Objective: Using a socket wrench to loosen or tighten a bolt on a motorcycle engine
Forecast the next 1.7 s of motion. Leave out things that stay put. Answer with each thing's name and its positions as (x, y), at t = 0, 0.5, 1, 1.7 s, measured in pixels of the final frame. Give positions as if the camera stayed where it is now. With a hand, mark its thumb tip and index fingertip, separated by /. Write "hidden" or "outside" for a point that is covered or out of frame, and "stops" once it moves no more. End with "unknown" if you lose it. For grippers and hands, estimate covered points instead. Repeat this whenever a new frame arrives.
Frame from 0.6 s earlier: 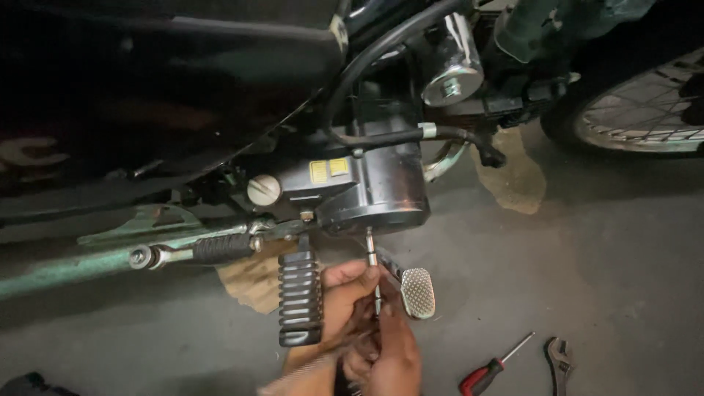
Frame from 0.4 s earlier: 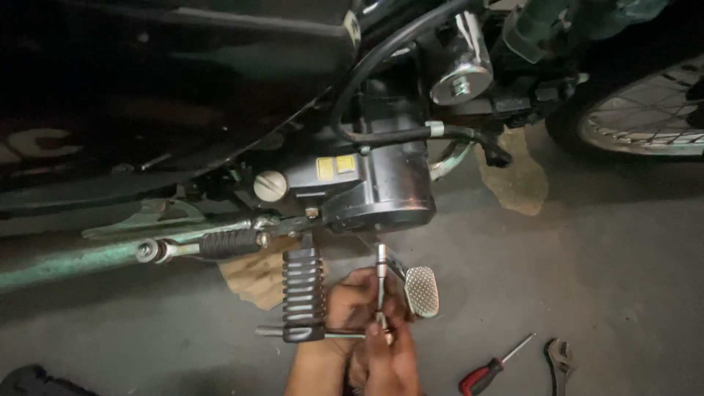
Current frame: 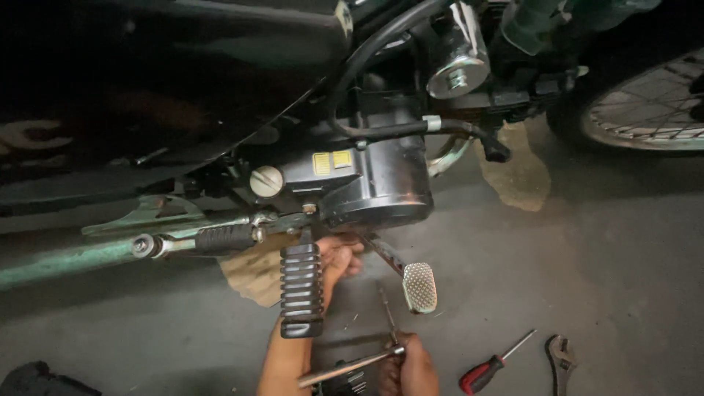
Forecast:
chrome socket wrench with extension bar: (393, 330) (398, 322) (404, 319) (411, 327)
left hand: (355, 257)/(363, 247) (371, 235)/(376, 240) (369, 237)/(383, 237) (371, 233)/(383, 242)
right hand: (402, 333)/(393, 354) (401, 329)/(397, 342) (404, 326)/(401, 338) (498, 345)/(504, 346)

